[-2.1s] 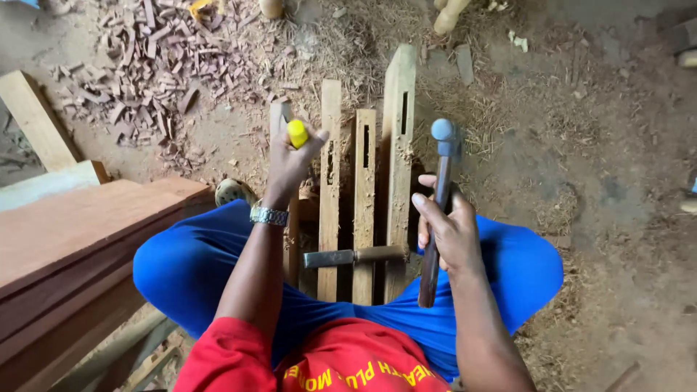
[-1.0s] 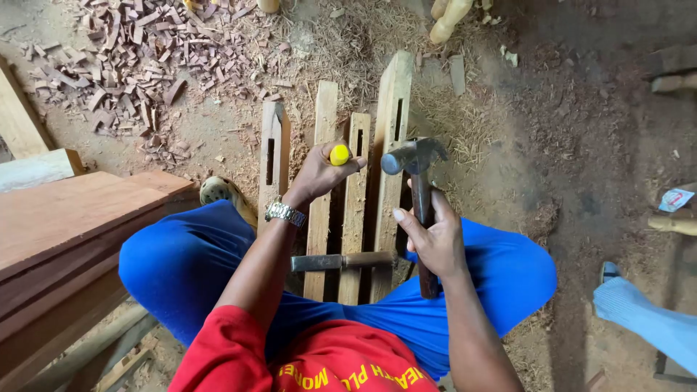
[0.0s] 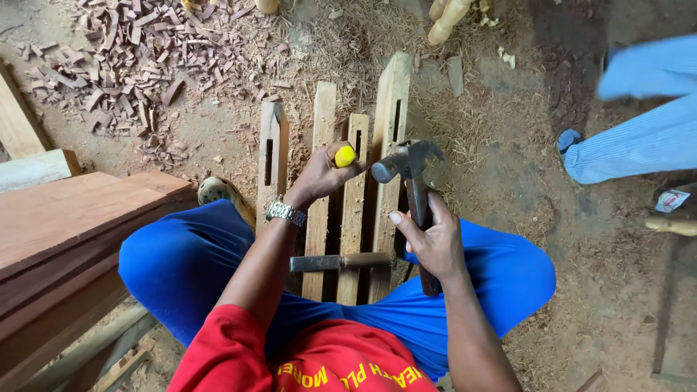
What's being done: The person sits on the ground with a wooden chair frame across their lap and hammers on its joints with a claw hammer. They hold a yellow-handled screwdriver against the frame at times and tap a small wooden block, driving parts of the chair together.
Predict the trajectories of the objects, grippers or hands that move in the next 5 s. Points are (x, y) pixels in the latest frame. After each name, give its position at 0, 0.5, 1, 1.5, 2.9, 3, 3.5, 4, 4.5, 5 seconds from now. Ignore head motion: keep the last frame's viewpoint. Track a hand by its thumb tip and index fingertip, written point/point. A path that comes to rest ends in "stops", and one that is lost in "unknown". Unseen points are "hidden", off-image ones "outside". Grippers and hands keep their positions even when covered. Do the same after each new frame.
claw hammer with dark wooden handle: (417, 198) (422, 184) (397, 189) (381, 188) (362, 202) (367, 198) (360, 194) (395, 212) (406, 216) (412, 210)
yellow-handled screwdriver-like chisel: (340, 163) (346, 167) (346, 172) (344, 172) (326, 178) (325, 179) (338, 165) (353, 151) (339, 220) (305, 159)
left hand: (364, 167)/(354, 166) (373, 171)/(360, 171) (366, 175)/(366, 172) (357, 175)/(356, 172) (356, 179)/(359, 159) (352, 177)/(349, 177) (356, 176)/(349, 170) (366, 150)/(365, 144) (347, 240)/(358, 235) (329, 148)/(322, 149)
right hand: (394, 215)/(405, 202) (399, 199)/(415, 174) (386, 207)/(399, 170) (371, 207)/(384, 171) (364, 222)/(373, 182) (362, 215)/(376, 173) (363, 215)/(370, 177) (378, 224)/(394, 215) (386, 224)/(396, 219) (391, 219)/(402, 216)

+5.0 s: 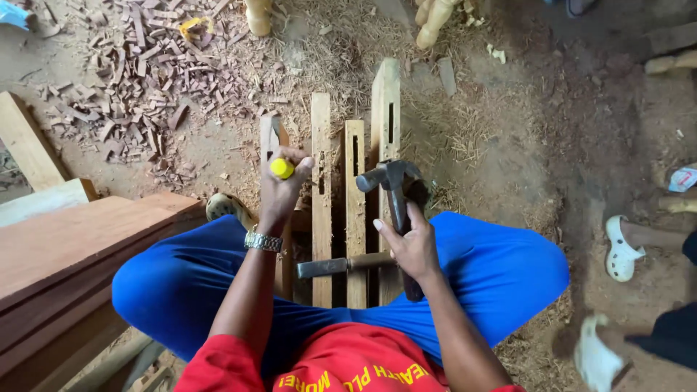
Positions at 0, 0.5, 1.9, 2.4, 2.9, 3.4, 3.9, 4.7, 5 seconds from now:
claw hammer with dark wooden handle: (399, 212) (381, 208) (295, 180) (322, 185) (334, 191) (344, 190) (379, 196) (410, 189) (407, 192)
yellow-handled screwdriver-like chisel: (288, 172) (298, 176) (290, 183) (302, 186) (310, 186) (311, 179) (313, 170) (315, 219) (325, 228)
left hand: (310, 159)/(304, 161) (323, 167)/(310, 178) (310, 167)/(312, 168) (320, 181)/(321, 181) (325, 186)/(327, 178) (328, 184)/(328, 176) (335, 168)/(328, 175) (324, 241)/(331, 225) (326, 244)/(341, 233)
right hand: (378, 223)/(389, 219) (361, 222)/(377, 211) (296, 196)/(282, 139) (340, 205)/(320, 160) (348, 215)/(339, 169) (342, 198)/(340, 153) (375, 216)/(384, 182) (399, 203)/(415, 173) (395, 208)/(410, 185)

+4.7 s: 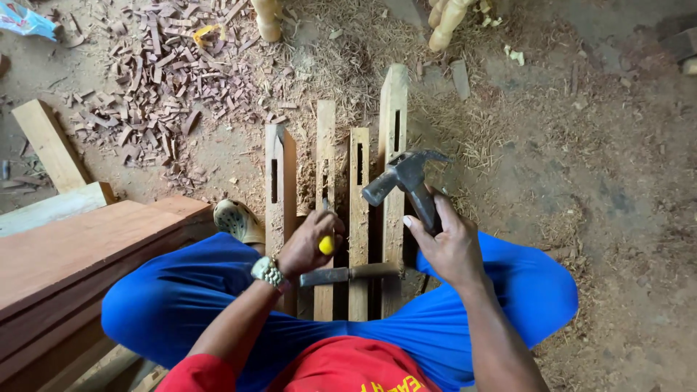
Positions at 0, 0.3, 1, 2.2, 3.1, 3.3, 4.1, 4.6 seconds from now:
claw hammer with dark wooden handle: (421, 204) (419, 206) (422, 211) (418, 210) (412, 208) (401, 196) (375, 166) (357, 179)
yellow-handled screwdriver-like chisel: (326, 229) (335, 237) (300, 136) (318, 149) (319, 153) (328, 159) hidden hidden
left hand: (334, 251)/(342, 235) (336, 254)/(351, 243) (307, 116)/(303, 108) (344, 136)/(330, 150) (344, 138)/(332, 150) (355, 150)/(340, 155) (350, 154)/(353, 149) (355, 147)/(352, 151)
right hand: (409, 218)/(426, 187) (406, 222)/(422, 199) (403, 225)/(420, 214) (399, 224)/(416, 214) (392, 225)/(410, 204) (385, 213)/(406, 178) (360, 182)/(385, 136) (357, 196)/(369, 156)

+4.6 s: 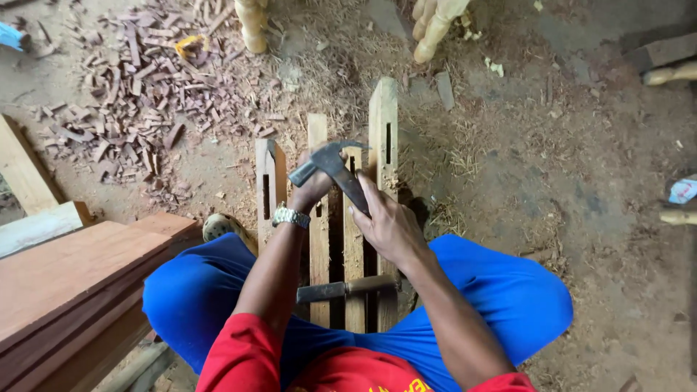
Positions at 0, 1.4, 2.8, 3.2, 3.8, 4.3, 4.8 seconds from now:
claw hammer with dark wooden handle: (354, 194) (365, 194) (472, 199) (467, 211) (449, 213) (441, 218) (436, 225)
yellow-handled screwdriver-like chisel: hidden hidden (320, 135) (327, 139) (335, 166) (346, 172) (353, 176)
left hand: (348, 160)/(344, 164) (339, 163)/(338, 169) (328, 93)/(332, 109) (342, 123)/(336, 129) (363, 165)/(345, 170) (374, 177)/(357, 179) (371, 180)/(359, 180)
right hand: (354, 210)/(365, 171) (357, 211)/(372, 178) (451, 213)/(477, 180) (442, 223)/(458, 205) (429, 225)/(440, 214) (422, 231)/(434, 226) (415, 232)/(432, 211)

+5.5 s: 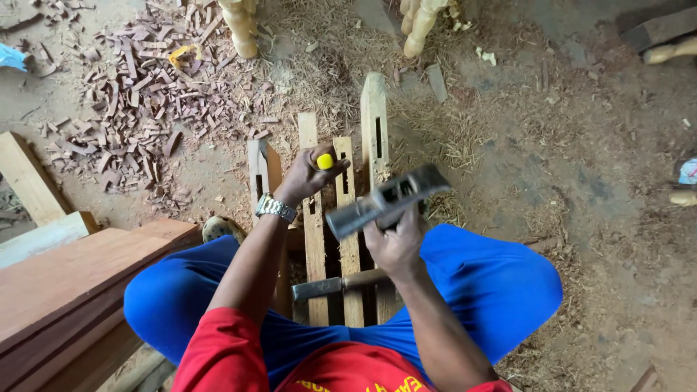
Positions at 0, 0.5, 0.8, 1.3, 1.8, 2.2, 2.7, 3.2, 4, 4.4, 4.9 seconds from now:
claw hammer with dark wooden handle: (391, 216) (361, 190) (353, 187) (374, 201) (345, 180) (343, 188) (366, 184) (375, 181) (383, 181) (360, 183) (450, 194)
yellow-handled screwdriver-like chisel: (322, 167) (319, 164) (317, 162) (312, 161) (314, 162) (313, 173) (306, 155) (312, 161) (326, 161) (325, 167) (322, 168)
left hand: (346, 164)/(328, 169) (332, 159)/(334, 156) (340, 160)/(326, 166) (338, 158)/(324, 165) (328, 162)/(326, 161) (331, 167)/(330, 169) (335, 156)/(329, 160) (332, 156)/(315, 160) (338, 165)/(329, 162) (328, 172)/(332, 162) (305, 207)/(297, 216)
right hand: (365, 205)/(378, 191) (348, 199)/(365, 187) (345, 197)/(355, 188) (346, 191)/(361, 175) (335, 194)/(350, 183) (345, 206)/(356, 200) (353, 199)/(374, 199) (359, 196)/(374, 191) (358, 185)/(371, 179) (349, 199)/(366, 200) (414, 203)/(429, 197)

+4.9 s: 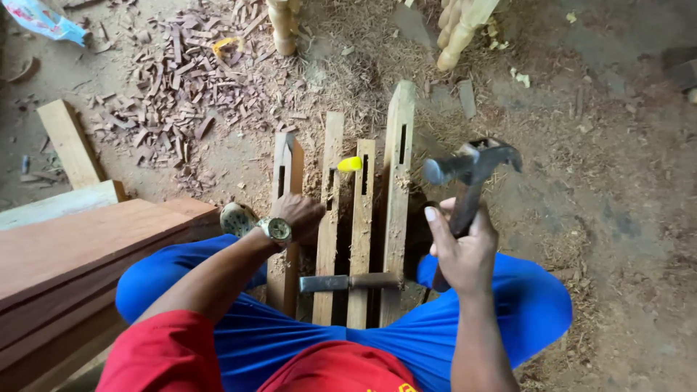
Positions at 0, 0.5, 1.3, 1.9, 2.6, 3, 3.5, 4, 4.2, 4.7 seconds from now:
claw hammer with dark wooden handle: (467, 207) (522, 217) (514, 220) (512, 212) (497, 212) (478, 208) (427, 187) (429, 192) (422, 193) (408, 160)
yellow-handled screwdriver-like chisel: (345, 166) (345, 166) (345, 166) (317, 182) (307, 149) (314, 141) (318, 147) (316, 163) (320, 160) (312, 149)
left hand: (318, 208)/(309, 217) (352, 218)/(350, 215) (365, 195)/(354, 150) (341, 168)/(330, 180) (325, 128)/(319, 140) (334, 125)/(317, 127) (339, 133)/(337, 139) (335, 148)/(329, 156) (340, 146)/(331, 158) (330, 131)/(323, 139)
right hand: (431, 213)/(446, 209) (483, 214)/(498, 208) (511, 207)/(500, 204) (507, 201)/(497, 199) (485, 206)/(477, 202) (460, 205)/(454, 198) (411, 205)/(424, 180) (410, 211)/(424, 188) (407, 211)/(420, 188) (397, 177)/(408, 147)

